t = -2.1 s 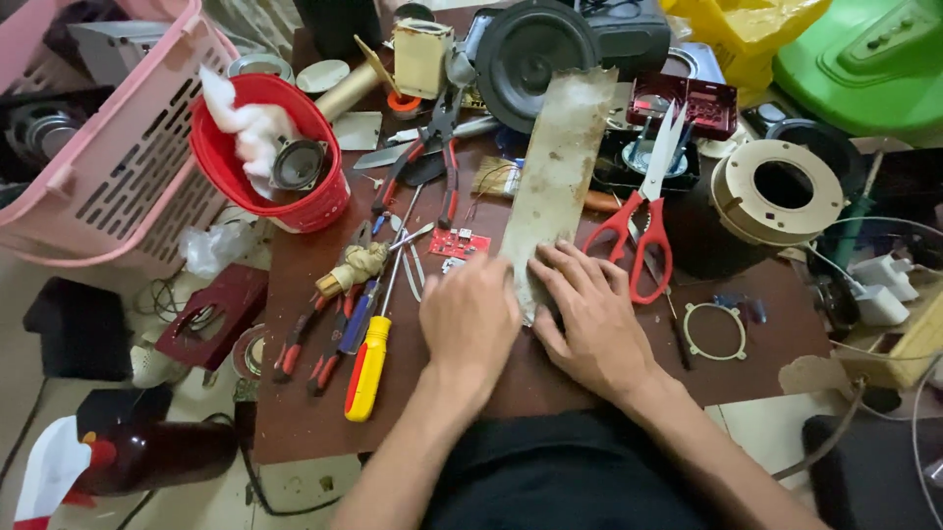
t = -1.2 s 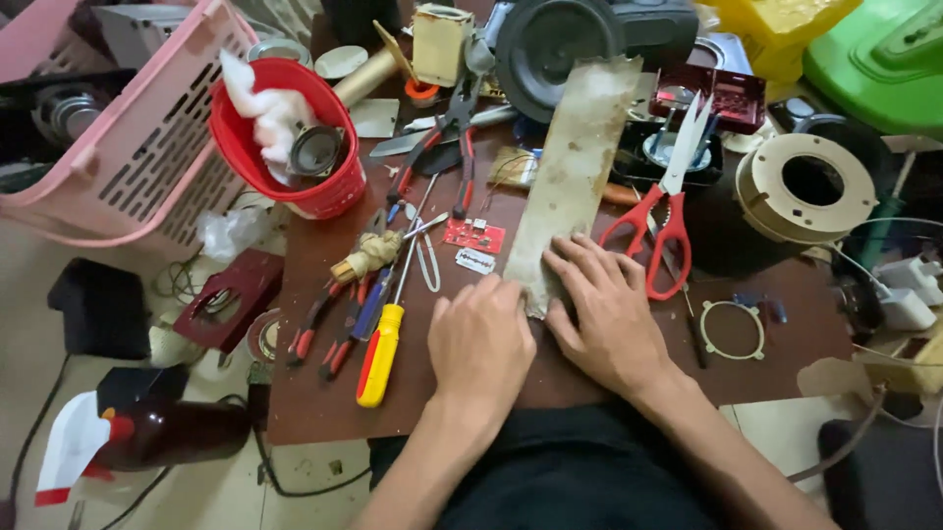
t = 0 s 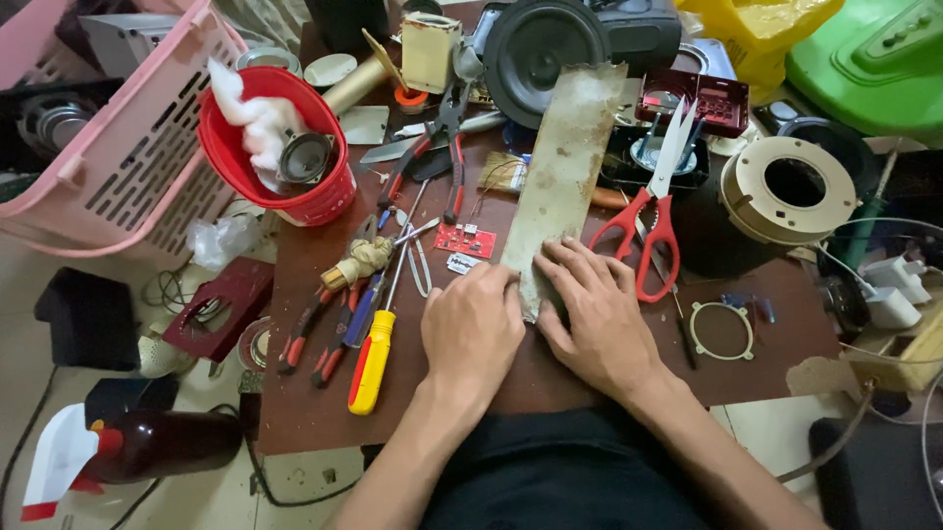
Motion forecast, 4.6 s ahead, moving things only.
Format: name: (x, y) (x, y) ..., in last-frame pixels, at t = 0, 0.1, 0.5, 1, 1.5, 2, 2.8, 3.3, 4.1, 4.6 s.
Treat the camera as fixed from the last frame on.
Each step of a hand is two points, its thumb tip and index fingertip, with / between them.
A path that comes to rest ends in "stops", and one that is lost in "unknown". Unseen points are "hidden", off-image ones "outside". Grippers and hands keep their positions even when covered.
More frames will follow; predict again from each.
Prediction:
left hand: (512, 289)/(520, 284) (514, 295)/(521, 289) (521, 265)/(523, 265) (529, 257)/(532, 257) (522, 272)/(527, 270) (515, 265)/(522, 265) (515, 298)/(523, 292) (512, 293)/(517, 289) (518, 310)/(522, 298) (500, 308)/(507, 290)

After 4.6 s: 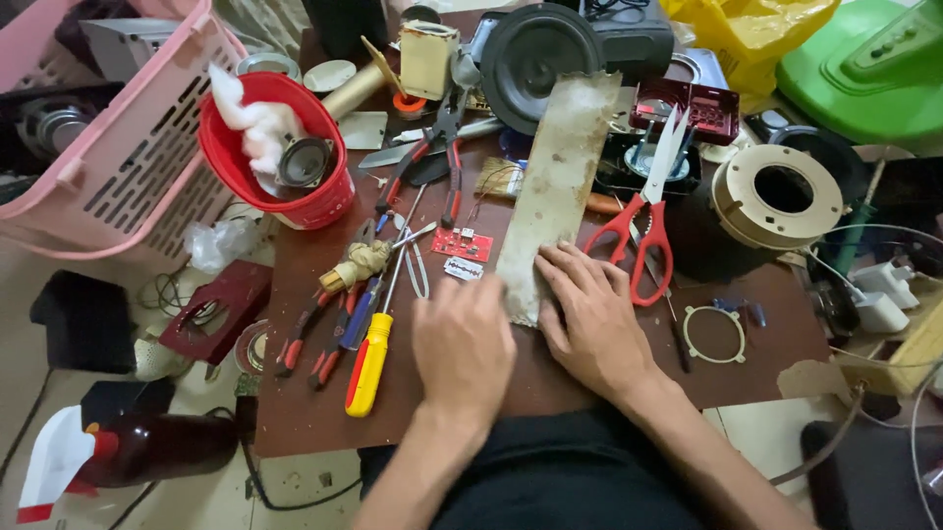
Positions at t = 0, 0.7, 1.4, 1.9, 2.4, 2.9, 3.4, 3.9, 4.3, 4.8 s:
long stained metal strip: (557, 196) (556, 194) (556, 196) (555, 192) (556, 193) (553, 194) (559, 245) (567, 309) stops
left hand: (497, 309)/(504, 292) (521, 331)/(526, 334) (506, 314)/(513, 308) (524, 335)/(533, 321) (509, 301)/(519, 294) (511, 294)/(518, 286) (529, 332)/(537, 317) (523, 318)/(533, 298) (517, 333)/(532, 314) (492, 274)/(501, 251)
right hand: (547, 307)/(535, 262) (542, 302)/(535, 257) (548, 304)/(535, 261) (551, 297)/(535, 258) (547, 294)/(535, 262) (563, 252)/(567, 218) (576, 205)/(565, 211) (565, 275)/(578, 289) stops

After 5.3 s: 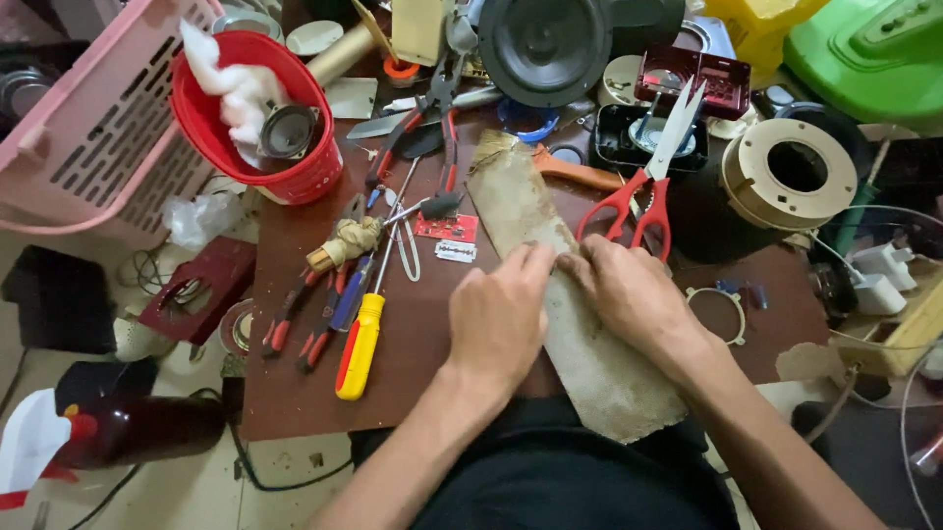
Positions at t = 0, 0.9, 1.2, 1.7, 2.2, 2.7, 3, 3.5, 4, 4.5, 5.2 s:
long stained metal strip: (569, 289) (565, 291) (563, 288) (567, 290) (566, 291) (570, 279) (571, 270) (572, 284) (567, 282) (559, 283) (558, 282)
small dark sandpaper scrap: hidden hidden hidden hidden hidden (464, 232) (456, 252) (478, 248) hidden hidden hidden
left hand: (524, 293)/(544, 266) (515, 260)/(520, 214) (512, 242)/(522, 218) (540, 254)/(560, 243) (510, 194)/(531, 185) (466, 250)/(465, 222) (459, 270)/(456, 246) (479, 262)/(485, 250) (496, 244)/(503, 241) (517, 253)/(525, 250) (524, 257)/(532, 252)
right hand: (567, 256)/(585, 275) (564, 254)/(583, 276) (564, 254)/(583, 275) (569, 259)/(582, 272) (558, 257)/(577, 280) (573, 242)/(580, 264) (559, 226)/(571, 244) (527, 296)/(569, 232) (529, 320)/(564, 241) (534, 315)/(561, 255) (540, 314)/(561, 256)

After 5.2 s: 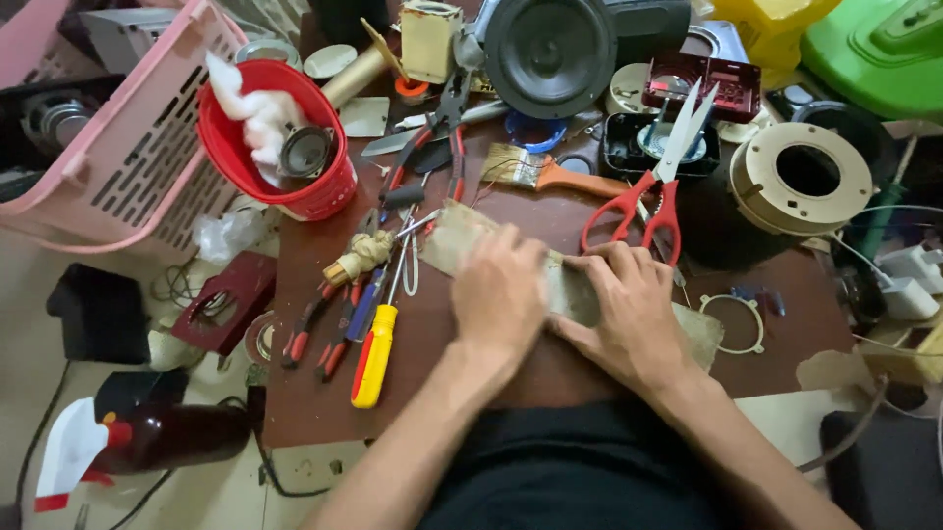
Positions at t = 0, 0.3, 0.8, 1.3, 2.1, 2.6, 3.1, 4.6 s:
small dark sandpaper scrap: hidden hidden (522, 244) (534, 250) (555, 260) hidden hidden hidden
left hand: (534, 265)/(542, 260) (529, 267)/(539, 260) (506, 257)/(515, 252) (547, 274)/(553, 268) (551, 266)/(556, 260) (522, 259)/(529, 253) (508, 259)/(517, 249) (557, 269)/(563, 268)
right hand: (551, 321)/(571, 264) (549, 324)/(569, 263) (544, 320)/(567, 262) (552, 321)/(566, 263) (556, 321)/(576, 273) (543, 321)/(575, 272) (541, 323)/(578, 276) (565, 322)/(591, 284)

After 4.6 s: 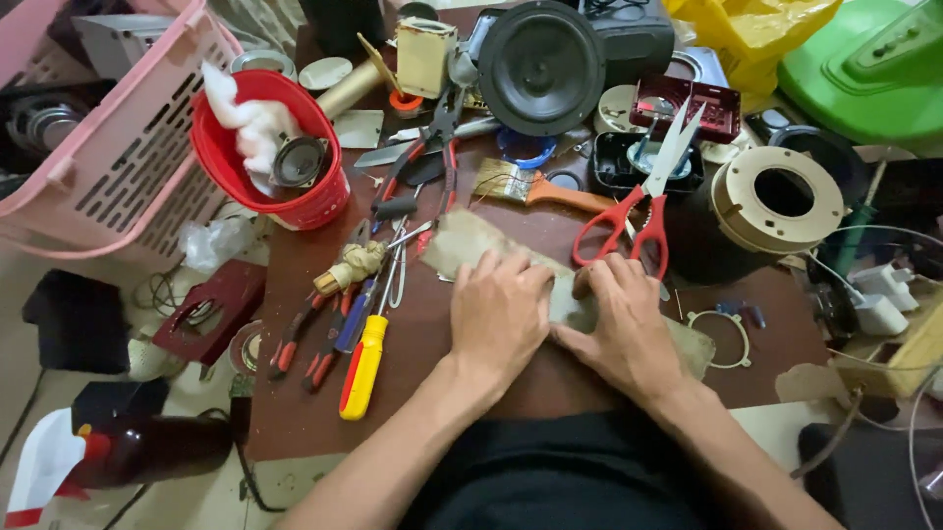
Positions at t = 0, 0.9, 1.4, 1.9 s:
left hand: (548, 282)/(554, 281) (529, 294)/(537, 290) (536, 288)/(539, 280) (484, 251)/(482, 241)
right hand: (556, 335)/(581, 297) (542, 339)/(581, 304) (546, 345)/(580, 317) (533, 348)/(578, 324)

